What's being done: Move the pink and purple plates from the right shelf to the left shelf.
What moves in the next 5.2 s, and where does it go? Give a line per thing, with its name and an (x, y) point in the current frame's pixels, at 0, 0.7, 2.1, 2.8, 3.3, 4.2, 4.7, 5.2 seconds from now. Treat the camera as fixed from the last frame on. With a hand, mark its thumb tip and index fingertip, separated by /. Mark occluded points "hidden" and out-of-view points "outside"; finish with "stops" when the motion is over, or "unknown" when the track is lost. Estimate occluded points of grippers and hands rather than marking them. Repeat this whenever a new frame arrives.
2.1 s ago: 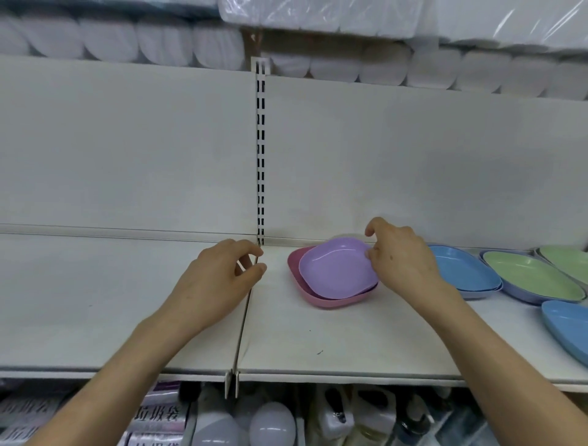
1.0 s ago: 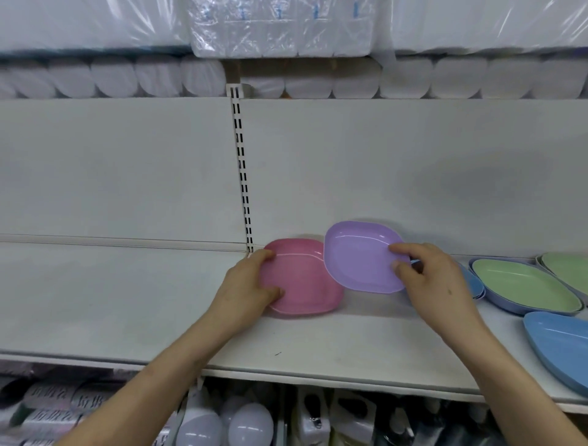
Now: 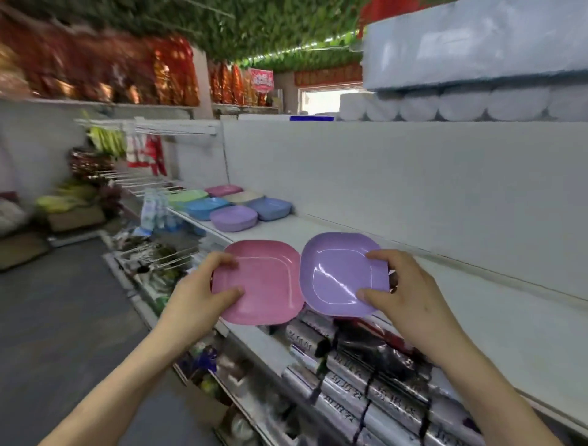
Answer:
purple square plate: (344, 274) (162, 228) (197, 196) (239, 209) (239, 218) (232, 221) stops
pink square plate: (258, 281) (73, 238) (151, 184) (183, 180) (184, 179) (184, 175) (201, 176) (214, 185)
left hand: (242, 289)/(239, 265) (57, 247)/(50, 229) (156, 191)/(157, 180) (190, 189)/(193, 178) (193, 187)/(195, 176) (191, 182)/(194, 173) (207, 183)/(212, 175) (219, 194)/(227, 189)
right hand: (361, 293)/(366, 255) (173, 234)/(174, 210) (195, 202)/(206, 186) (234, 214)/(254, 199) (232, 224)/(249, 217) (221, 194)/(230, 188) (214, 185)/(219, 183) (219, 187)/(222, 185)

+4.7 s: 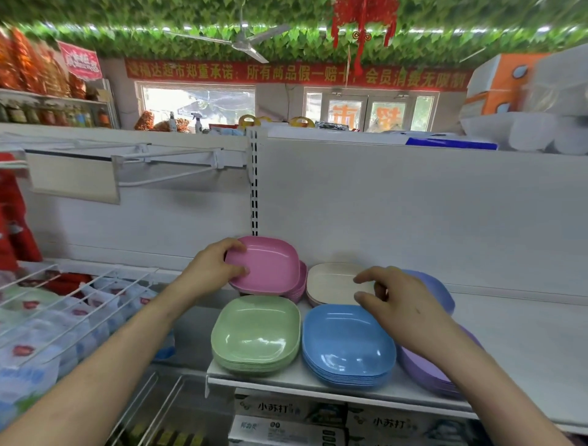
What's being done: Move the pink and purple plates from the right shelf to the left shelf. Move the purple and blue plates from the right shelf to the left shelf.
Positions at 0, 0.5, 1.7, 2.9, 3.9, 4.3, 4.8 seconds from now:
pink square plate: (263, 266) (272, 274) (434, 308) hidden hidden hidden hidden
left hand: (246, 271)/(246, 250) (260, 284)/(258, 265) outside outside outside outside outside
right hand: (358, 290)/(354, 280) (373, 293)/(367, 284) outside outside outside outside outside

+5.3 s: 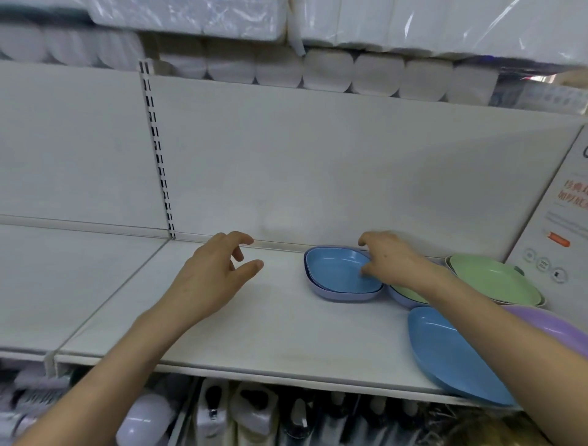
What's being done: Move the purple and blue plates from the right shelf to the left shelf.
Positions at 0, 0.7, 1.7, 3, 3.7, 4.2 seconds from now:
blue square plate: (343, 269) (337, 274) (366, 228) (381, 237) (326, 256) (32, 295)
purple square plate: hidden hidden (340, 279) (304, 271) (227, 269) outside
left hand: (259, 258)/(254, 240) (282, 263)/(275, 244) (324, 283)/(306, 274) (268, 239)/(288, 238) (216, 285)/(192, 245) outside
right hand: (365, 269)/(365, 248) (370, 263)/(358, 237) (393, 239)/(392, 224) (420, 240)/(401, 226) (337, 285)/(346, 230) (48, 332)/(69, 244)

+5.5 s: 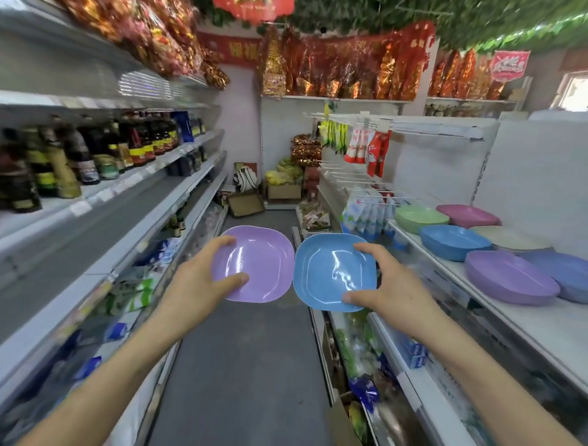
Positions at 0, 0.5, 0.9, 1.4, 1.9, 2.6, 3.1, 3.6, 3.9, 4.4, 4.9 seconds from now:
blue square plate: (335, 272) (331, 219) (365, 198) (432, 199) (452, 204) (440, 222) stops
purple square plate: (253, 264) (281, 210) (330, 194) (403, 196) (434, 198) (431, 193) (438, 196) (494, 238) (506, 258) (509, 271) (508, 272)
left hand: (244, 275)/(235, 240) (274, 215)/(274, 195) (326, 197)/(329, 181) (397, 200)/(405, 184) (427, 201)/(435, 185) (424, 196)/(431, 182) (431, 199)/(442, 185) (483, 239)/(506, 219) (493, 259)/(516, 238) (494, 275)/(515, 261) (511, 262)/(523, 252)
right hand: (346, 294)/(356, 243) (338, 236)/(351, 207) (371, 219)/(391, 192) (439, 223)/(470, 200) (460, 230)/(497, 211) (441, 241)/(468, 241) (464, 230)/(487, 230) (559, 265)/(549, 264) outside/(584, 294) outside/(582, 280) outside

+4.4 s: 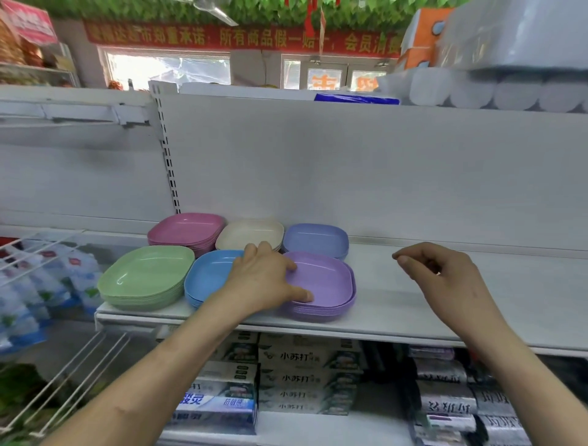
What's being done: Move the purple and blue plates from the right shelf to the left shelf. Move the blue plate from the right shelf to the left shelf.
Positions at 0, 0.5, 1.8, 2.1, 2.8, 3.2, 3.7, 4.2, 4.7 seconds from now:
left hand: (314, 294)/(299, 262) (321, 272)/(306, 251) outside outside outside outside outside outside outside
right hand: (405, 258)/(397, 261) (413, 266)/(406, 270) outside outside outside outside outside outside outside

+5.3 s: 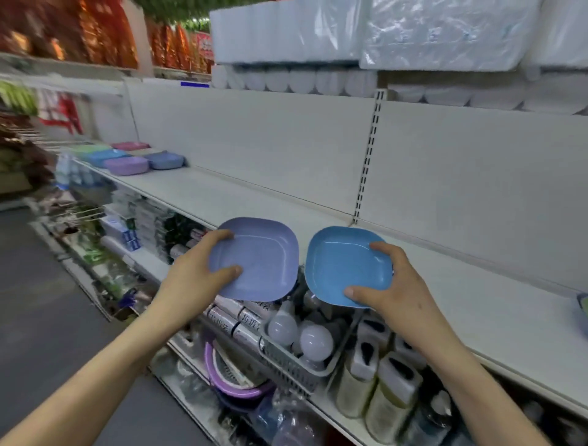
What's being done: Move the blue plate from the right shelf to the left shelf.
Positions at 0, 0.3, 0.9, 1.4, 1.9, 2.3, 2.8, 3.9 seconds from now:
periwinkle blue square plate: (254, 259) (120, 239) outside outside outside outside (64, 139) (85, 136)
blue square plate: (348, 267) (212, 233) (72, 204) (8, 177) outside (50, 149) (112, 146) (125, 164)
left hand: (238, 266)/(234, 233) (105, 243)/(98, 215) outside outside outside outside (57, 139)/(60, 127) (77, 136)/(82, 125)
right hand: (348, 289)/(371, 243) (204, 249)/(224, 209) (62, 212)/(75, 182) (1, 180)/(11, 155) outside (32, 148)/(46, 131) (91, 145)/(106, 131) (97, 156)/(118, 152)

